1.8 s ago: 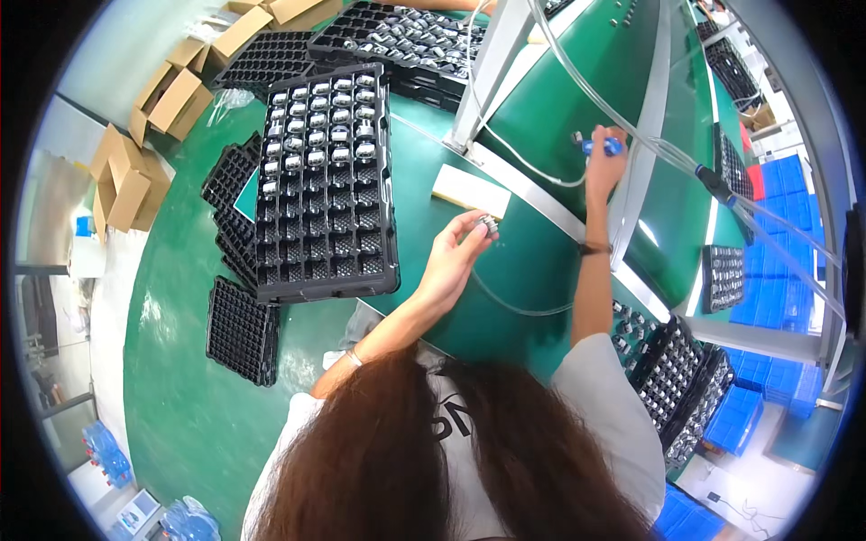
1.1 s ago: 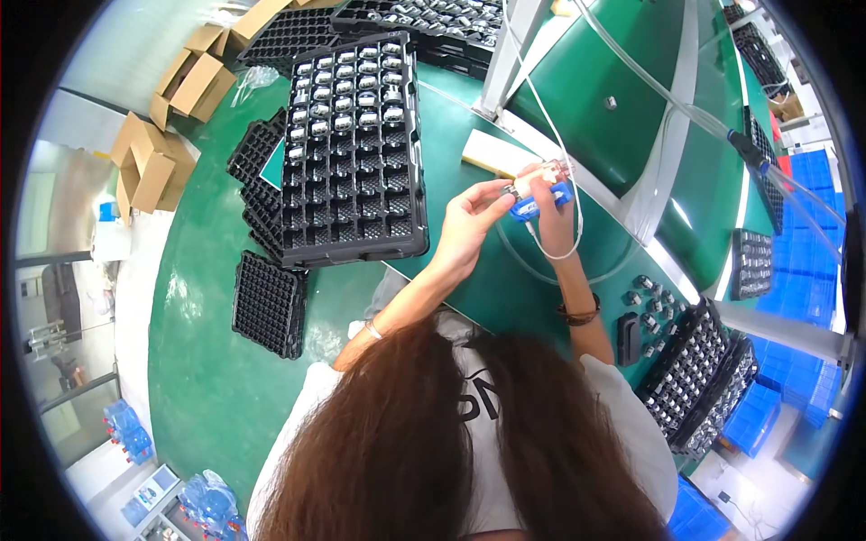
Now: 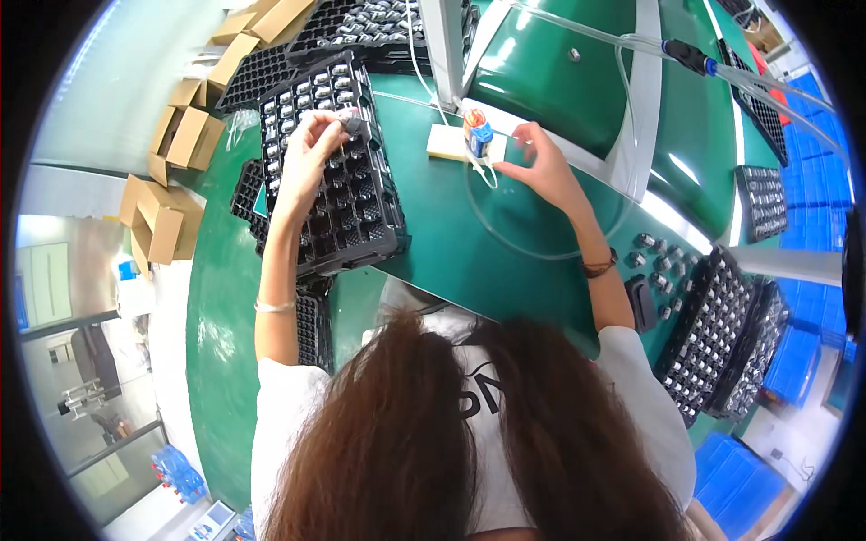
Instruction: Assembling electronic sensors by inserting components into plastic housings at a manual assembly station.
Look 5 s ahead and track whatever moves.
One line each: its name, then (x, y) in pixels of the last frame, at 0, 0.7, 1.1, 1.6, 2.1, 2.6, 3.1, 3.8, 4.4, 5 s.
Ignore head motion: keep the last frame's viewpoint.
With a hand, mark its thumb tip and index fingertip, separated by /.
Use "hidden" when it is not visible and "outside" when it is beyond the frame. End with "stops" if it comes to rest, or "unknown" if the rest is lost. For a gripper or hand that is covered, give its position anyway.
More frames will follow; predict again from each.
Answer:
blue and orange corded test fixture: (479, 131) (584, 72) (564, 101) (507, 169) (486, 127) (477, 127) (499, 111) (578, 85) (507, 164) (490, 126)
small silver sensor component: (352, 124) (474, 195) (483, 164) (483, 170) hidden hidden hidden hidden (567, 62) (567, 62)
small silver sensor component: (332, 140) (332, 140) (332, 140) (332, 140) (330, 137) (328, 134) (444, 195) (478, 166) (472, 168) hidden
left hand: (340, 123)/(342, 122) (459, 185)/(477, 178) (476, 168)/(481, 158) (475, 174)/(479, 163) (332, 161)/(331, 148) (326, 138)/(320, 134) (427, 189)/(449, 187) (472, 164)/(480, 154) (473, 174)/(477, 163) (293, 185)/(287, 170)
right hand: (499, 169)/(517, 138) (569, 65)/(584, 63) (560, 83)/(551, 92) (498, 154)/(488, 156) (466, 132)/(481, 127) (509, 169)/(524, 138) (479, 114)/(492, 99) (573, 69)/(575, 70) (497, 152)/(489, 149) (463, 136)/(483, 125)

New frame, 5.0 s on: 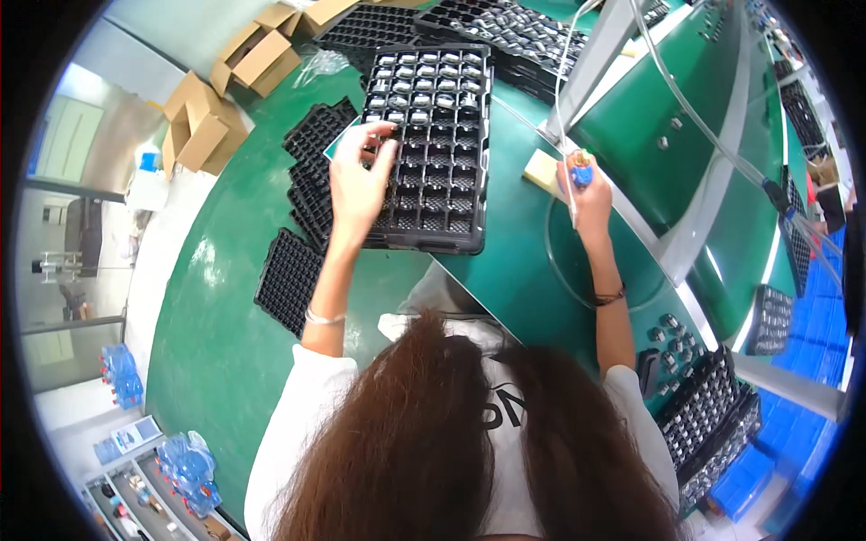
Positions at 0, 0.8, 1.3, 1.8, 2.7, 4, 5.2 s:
blue and orange corded test fixture: (580, 169) (574, 171) (668, 149) (660, 164) (589, 214) (570, 171) (671, 155)
small silver sensor component: hidden hidden (675, 132) (687, 115) stops
small silver sensor component: (391, 133) (410, 138) (572, 228) (580, 201) (565, 207) hidden (672, 137)
small silver sensor component: (419, 118) (419, 118) (419, 118) (419, 118) (419, 118) (419, 118) (566, 212)
left hand: (390, 146)/(390, 129) (382, 124)/(397, 128) (562, 225)/(572, 214) (568, 204)/(572, 193) (553, 210)/(558, 195) (401, 122)/(399, 112) (563, 207)/(572, 197)
right hand: (556, 169)/(574, 166) (550, 178)/(577, 160) (655, 139)/(666, 140) (656, 150)/(656, 151) (581, 201)/(580, 193) (597, 222)/(613, 203) (658, 143)/(671, 149)

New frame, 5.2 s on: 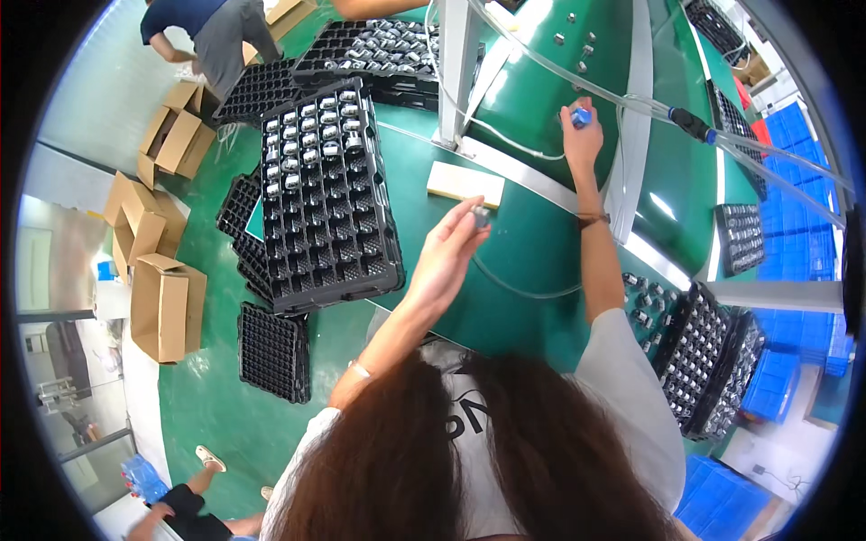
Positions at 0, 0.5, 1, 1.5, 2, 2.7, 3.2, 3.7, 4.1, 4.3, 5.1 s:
blue and orange corded test fixture: (580, 116) (516, 201) (485, 174) (470, 182) (470, 182) (470, 182) (483, 172) (578, 112) (577, 111) (583, 108) (515, 206)
small silver sensor component: (480, 216) (487, 207) hidden hidden hidden hidden hidden hidden (570, 79) (563, 112) (550, 104)
small silver sensor component: (292, 181) (292, 181) (292, 181) (292, 181) (292, 181) (290, 182) (396, 220) (483, 221) (491, 193) (495, 198) (490, 209)
left hand: (470, 215)/(480, 201) (483, 214)/(484, 198) (389, 218)/(376, 179) (200, 262)/(129, 215) (175, 273)/(150, 248) (288, 190)/(287, 179) (380, 212)/(392, 207) (475, 219)/(485, 202) (484, 199)/(488, 189) (485, 201)/(489, 191) (482, 215)/(487, 202)
right hand: (564, 109)/(580, 110) (508, 191)/(497, 184) (467, 177)/(479, 169) (542, 287)/(563, 283) unknown

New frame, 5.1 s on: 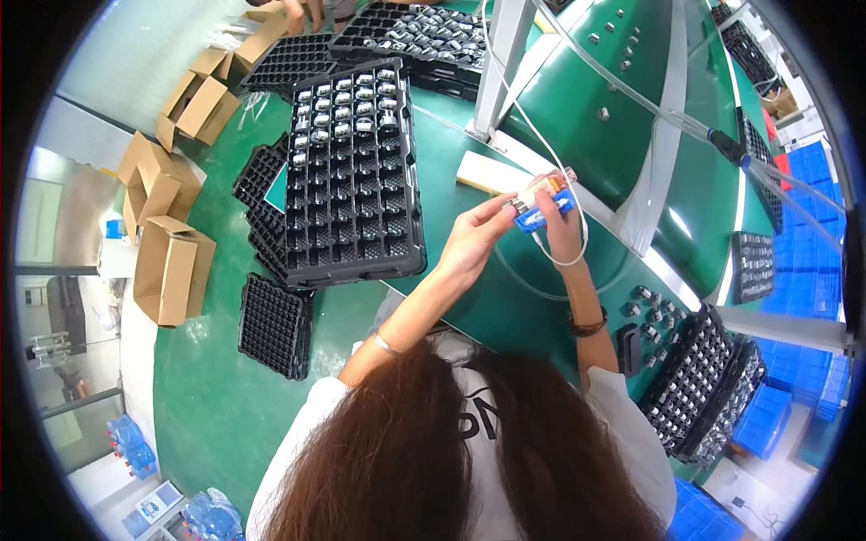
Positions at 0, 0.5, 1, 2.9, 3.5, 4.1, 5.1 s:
blue and orange corded test fixture: (545, 204) (524, 168) (511, 169) (536, 200) (524, 180) (514, 174) (509, 167)
small silver sensor component: (520, 204) hidden hidden (613, 108) stops
small silver sensor component: (298, 160) (296, 156) (295, 153) (510, 199) hidden hidden hidden
left hand: (511, 209)/(516, 197) (374, 186)/(373, 161) (288, 156)/(288, 152) (504, 204)/(507, 192) (482, 237)/(494, 218) (309, 147)/(307, 134) (307, 141)/(315, 130)
right hand: (537, 196)/(533, 182) (505, 168)/(518, 161) (534, 220)/(555, 196) (529, 192)/(525, 178) (504, 179)/(517, 170) (539, 196)/(561, 167) (492, 181)/(511, 169)

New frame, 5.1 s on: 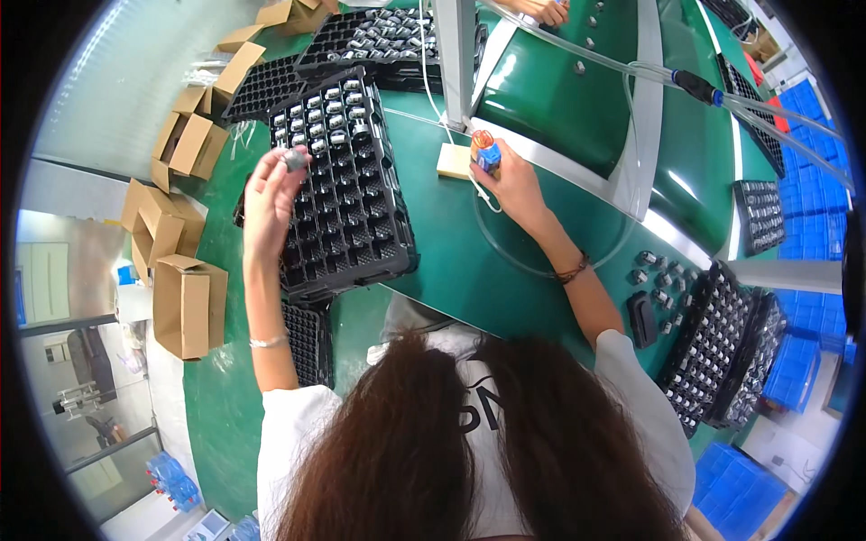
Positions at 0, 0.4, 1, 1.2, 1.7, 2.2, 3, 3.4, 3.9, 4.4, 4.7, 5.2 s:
blue and orange corded test fixture: (486, 151) (485, 149) (587, 86) (580, 97) (522, 179) (507, 171) (480, 151) (483, 152) (587, 91) (569, 118) (525, 176) (502, 153)
small silver sensor component: hidden hidden (580, 57) (578, 62) (567, 78) (567, 78) (567, 78) (567, 78) (567, 78) (567, 78) (567, 78) hidden
small silver sensor component: (295, 160) (453, 235) (475, 208) (485, 188) (493, 187) (473, 182) hidden hidden (578, 64) (572, 57) stops
small silver sensor component: (338, 137) (338, 137) (338, 137) (338, 137) (338, 137) (338, 137) (331, 133) (356, 151) (483, 205) (496, 185) (498, 182) hidden
left hand: (282, 165)/(288, 152) (433, 226)/(459, 218) (464, 209)/(477, 198) (477, 191)/(486, 182) (488, 193)/(494, 180) (464, 210)/(460, 186) (327, 133)/(328, 128) (336, 143)/(358, 143) (472, 200)/(485, 185) (490, 182)/(497, 175) (491, 185)/(498, 176) (455, 197)/(456, 177)
right hand: (471, 168)/(489, 153) (467, 158)/(484, 137) (568, 83)/(582, 83) (569, 91)/(575, 92) (509, 176)/(502, 166) (484, 174)/(488, 168) (504, 192)/(523, 164) (473, 168)/(492, 141) (568, 87)/(581, 85) (563, 109)/(557, 106) (520, 163)/(512, 160) (482, 155)/(487, 148)

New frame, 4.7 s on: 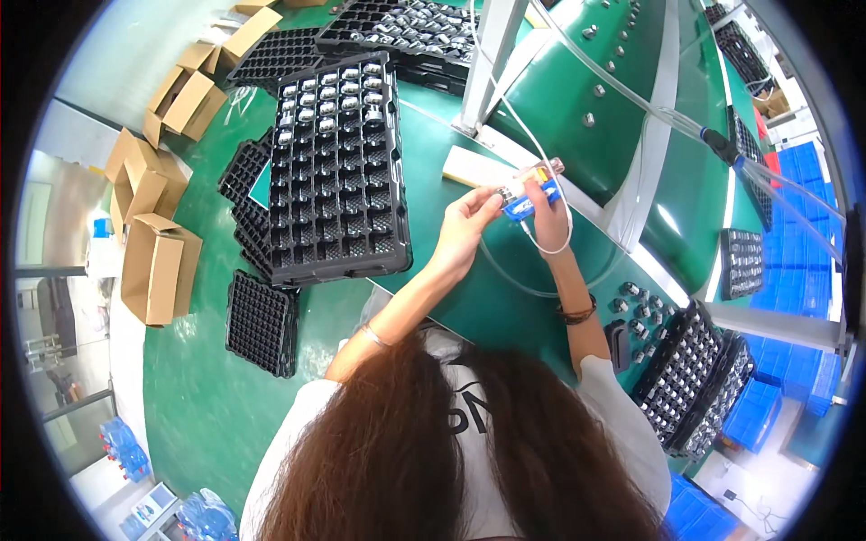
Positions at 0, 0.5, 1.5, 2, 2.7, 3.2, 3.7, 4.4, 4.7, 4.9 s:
blue and orange corded test fixture: (532, 195) (513, 168) (495, 155) (603, 121) (523, 193) (520, 199) (495, 159) (485, 157) (489, 157) (499, 142)
small silver sensor component: (506, 196) hidden hidden hidden (596, 110) stops
small silver sensor component: (326, 124) (326, 124) (441, 185) (496, 208) (497, 193) (493, 194) hidden hidden hidden hidden
small silver sensor component: (372, 115) (372, 115) (372, 115) (372, 115) (372, 115) (372, 115) (372, 115) (371, 103) (413, 146) (446, 209)
left hand: (498, 198)/(504, 189) (464, 203)/(466, 184) (428, 177)/(439, 175) (490, 201)/(499, 194) (492, 198)/(497, 184) (486, 199)/(491, 186) (413, 160)/(412, 136) (370, 103)/(371, 96) (400, 140)/(412, 137) (437, 195)/(447, 190)
right hand: (530, 181)/(522, 177) (494, 167)/(499, 160) (476, 164)/(497, 144) (588, 112)/(601, 112) (512, 183)/(507, 177) (511, 191)/(506, 180) (477, 162)/(493, 154) (515, 209)/(537, 185) (473, 175)/(503, 143) (483, 141)/(502, 132)

